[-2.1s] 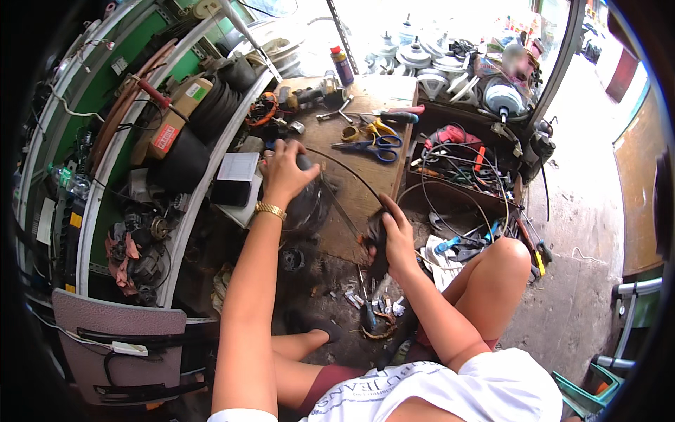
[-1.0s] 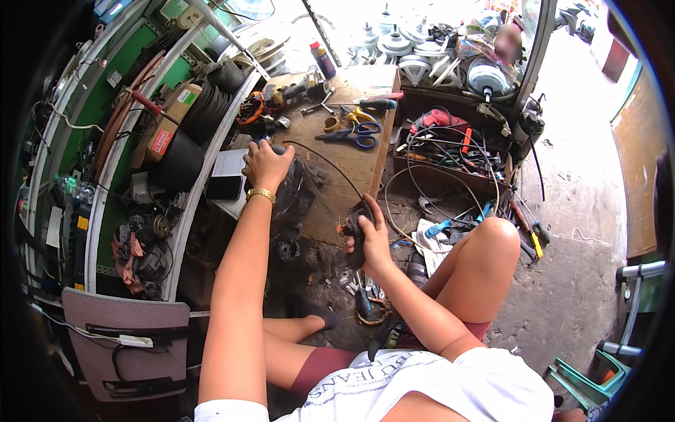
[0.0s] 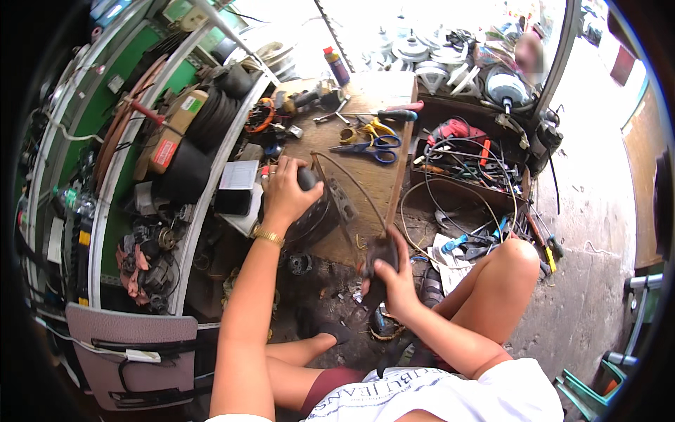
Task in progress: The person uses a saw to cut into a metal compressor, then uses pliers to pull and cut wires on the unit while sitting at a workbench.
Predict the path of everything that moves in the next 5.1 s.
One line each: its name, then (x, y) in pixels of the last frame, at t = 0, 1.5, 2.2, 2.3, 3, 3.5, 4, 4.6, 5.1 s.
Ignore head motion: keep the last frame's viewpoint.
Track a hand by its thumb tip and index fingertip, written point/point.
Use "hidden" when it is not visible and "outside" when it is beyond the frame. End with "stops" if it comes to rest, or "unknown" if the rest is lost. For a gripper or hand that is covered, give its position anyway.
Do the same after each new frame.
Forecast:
bow-frame hacksaw: (356, 214) (374, 215) (359, 218) (358, 217) (359, 216) (356, 204) (351, 202) (350, 224) (352, 212)
black metal compressor: (309, 207) (322, 201) (321, 198) (323, 198) (315, 208) (317, 207) (310, 198) (304, 202) (307, 196)
left hand: (320, 184)/(304, 166) (304, 199)/(289, 185) (307, 199)/(292, 184) (310, 198)/(295, 182) (311, 183)/(303, 171) (321, 174)/(306, 164) (320, 171)/(294, 158) (315, 170)/(287, 159) (314, 163)/(285, 156)
right hand: (378, 262)/(391, 229) (429, 265)/(419, 249) (418, 270)/(409, 252) (416, 268)/(408, 248) (393, 262)/(394, 239) (391, 228)/(390, 211) (383, 237)/(384, 215) (379, 253)/(383, 230) (382, 245)/(386, 222)

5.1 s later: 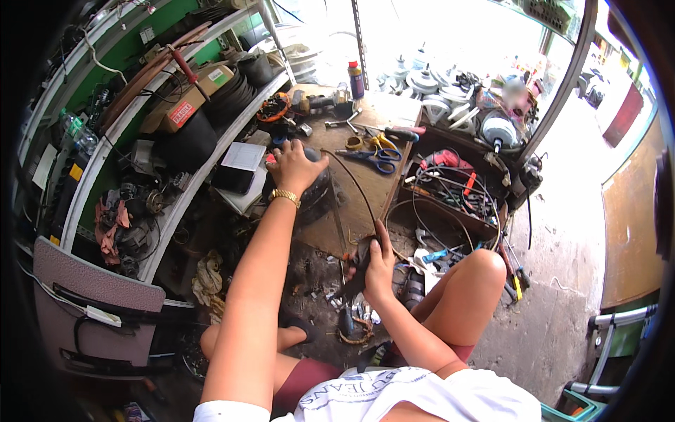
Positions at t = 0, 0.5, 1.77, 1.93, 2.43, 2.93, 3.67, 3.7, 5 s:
bow-frame hacksaw: (351, 206) (343, 200) (341, 194) (340, 195) (336, 221) (339, 184) (334, 186) (333, 198) (337, 183)
left hand: (324, 158)/(298, 146) (324, 151)/(296, 142) (304, 153)/(281, 144) (304, 155)/(281, 144) (302, 159)/(284, 144) (317, 158)/(294, 141) (315, 157)/(292, 142) (312, 160)/(290, 145) (309, 159)/(287, 145)
right hand: (374, 238)/(379, 220) (361, 235)/(369, 218) (354, 220)/(364, 201) (355, 221)/(365, 201) (351, 252)/(362, 229) (348, 214)/(363, 195) (346, 218)/(362, 197) (345, 232)/(361, 210) (346, 221)/(360, 199)

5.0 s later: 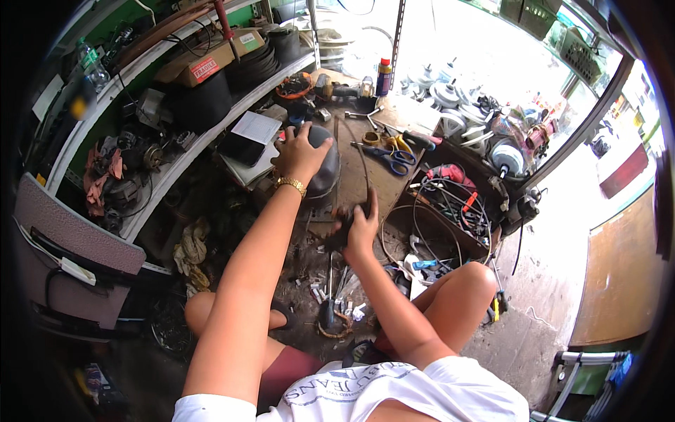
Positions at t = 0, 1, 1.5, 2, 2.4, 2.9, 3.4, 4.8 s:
bow-frame hacksaw: (350, 174) (341, 163) (344, 162) (345, 157) (346, 165) (345, 203) (350, 176) (346, 159)
black metal compressor: (319, 161) (303, 163) (307, 164) (307, 164) (309, 164) (308, 168) (315, 167) (310, 161)
left hand: (327, 144)/(306, 127) (304, 146)/(285, 130) unknown
right hand: (353, 214)/(369, 195) (347, 191)/(359, 175) (350, 193)/(366, 180) (351, 192)/(368, 180) (351, 192)/(366, 181) (347, 236)/(371, 213) (352, 210)/(374, 190) (359, 188)/(364, 184)

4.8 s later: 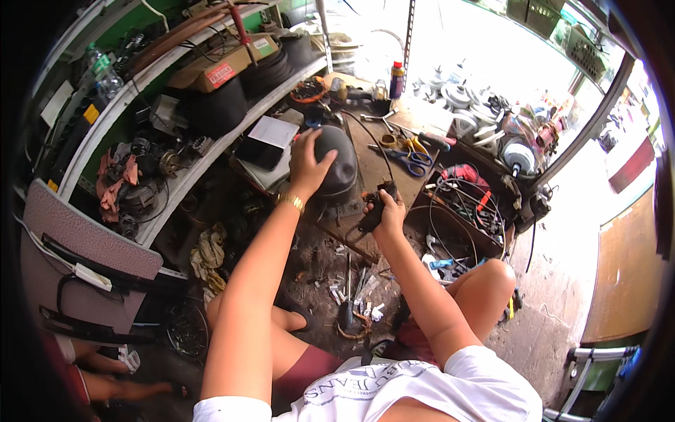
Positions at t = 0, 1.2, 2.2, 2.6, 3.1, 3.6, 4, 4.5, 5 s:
bow-frame hacksaw: (371, 161) (353, 207) (316, 209) (314, 206) (313, 201) (327, 218) (328, 217) (341, 225) (327, 215)
black metal compressor: (334, 164) (336, 177) (343, 177) (346, 177) (349, 176) (340, 179) stops
left hand: (335, 153)/(322, 135) (312, 220)/(307, 223) (316, 219)/(312, 225) (318, 221)/(314, 228) stops
right hand: (384, 190)/(388, 186) (401, 256)/(396, 260) (349, 237)/(355, 239) (355, 236)/(359, 243) (352, 230)/(355, 237) (369, 242)/(371, 250) (370, 243)/(373, 252) (382, 248)/(386, 260) (364, 234)/(369, 243)

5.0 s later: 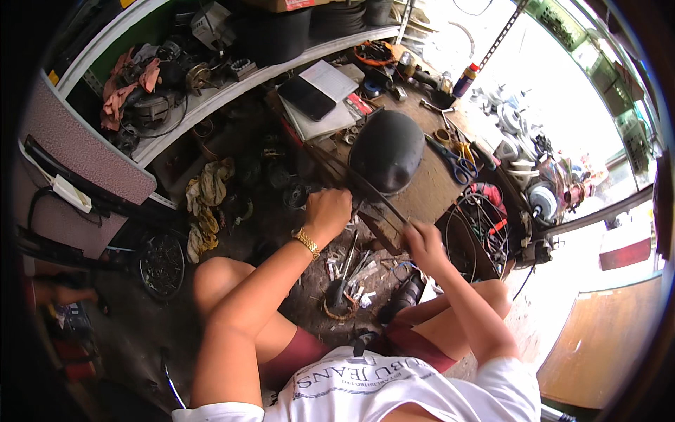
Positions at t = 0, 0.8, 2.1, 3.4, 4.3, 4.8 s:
bow-frame hacksaw: (369, 190) (380, 206) (375, 203) (359, 193) (353, 184) (352, 190)
right hand: (403, 224)/(403, 234) (424, 242)/(411, 222) (422, 243)/(406, 222) (403, 236)/(391, 214) (399, 226)/(388, 204) (391, 230)/(379, 206)

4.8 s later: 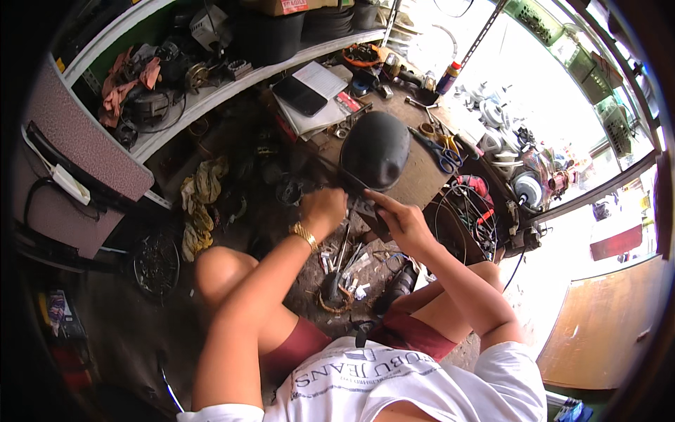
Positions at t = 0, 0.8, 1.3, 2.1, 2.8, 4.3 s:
bow-frame hacksaw: (346, 177) (382, 199) (384, 197) (383, 195) (370, 186) (358, 185)
right hand: (384, 213)/(372, 191) (425, 233)/(410, 214) (434, 246)/(419, 221) (432, 240)/(416, 213) (405, 227)/(394, 202) (400, 223)/(390, 204)

